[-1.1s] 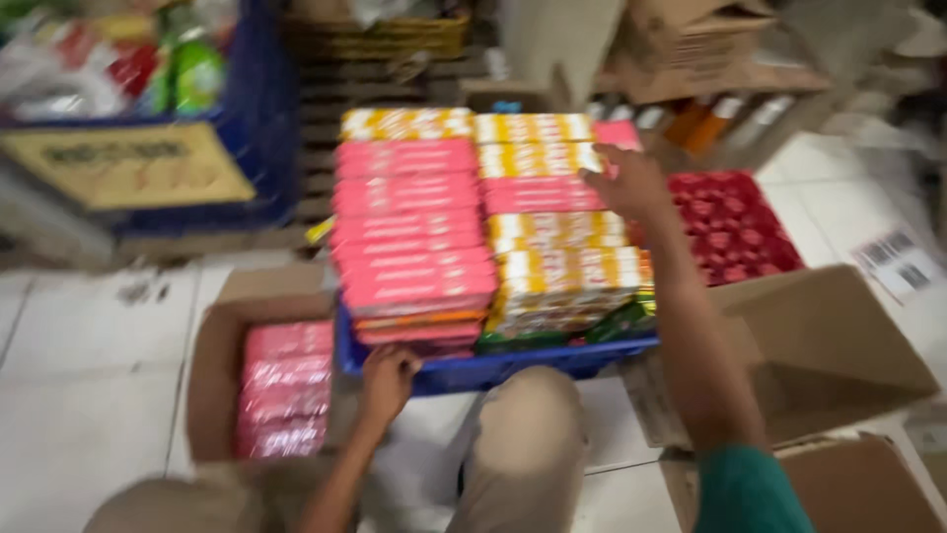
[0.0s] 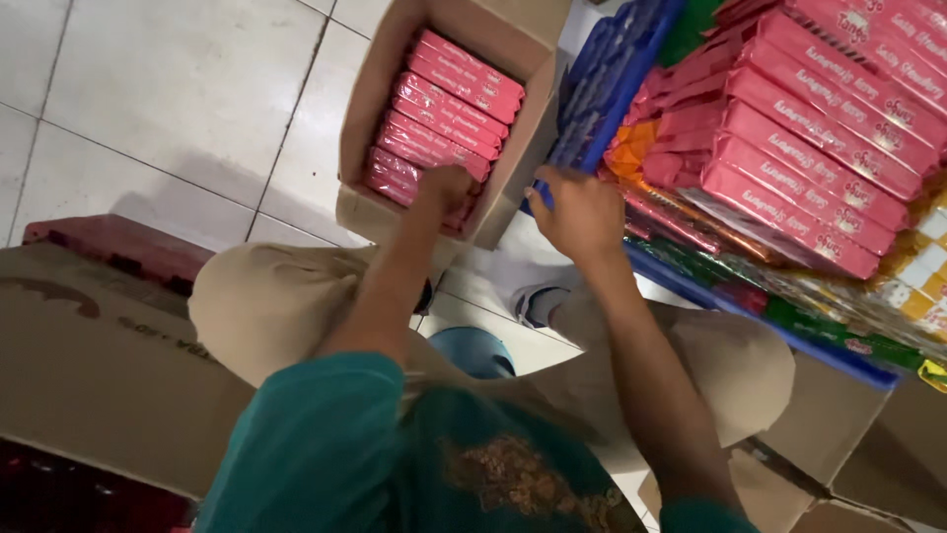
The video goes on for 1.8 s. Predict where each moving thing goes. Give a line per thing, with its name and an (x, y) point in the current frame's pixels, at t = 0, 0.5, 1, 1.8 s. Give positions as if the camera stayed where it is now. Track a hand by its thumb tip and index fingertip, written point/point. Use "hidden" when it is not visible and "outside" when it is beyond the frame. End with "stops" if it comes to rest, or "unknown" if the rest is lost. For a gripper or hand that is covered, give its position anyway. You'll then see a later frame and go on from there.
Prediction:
left hand: (462, 194)/(468, 196) (486, 178)/(476, 190) (496, 176)/(481, 184) (436, 178)/(428, 178)

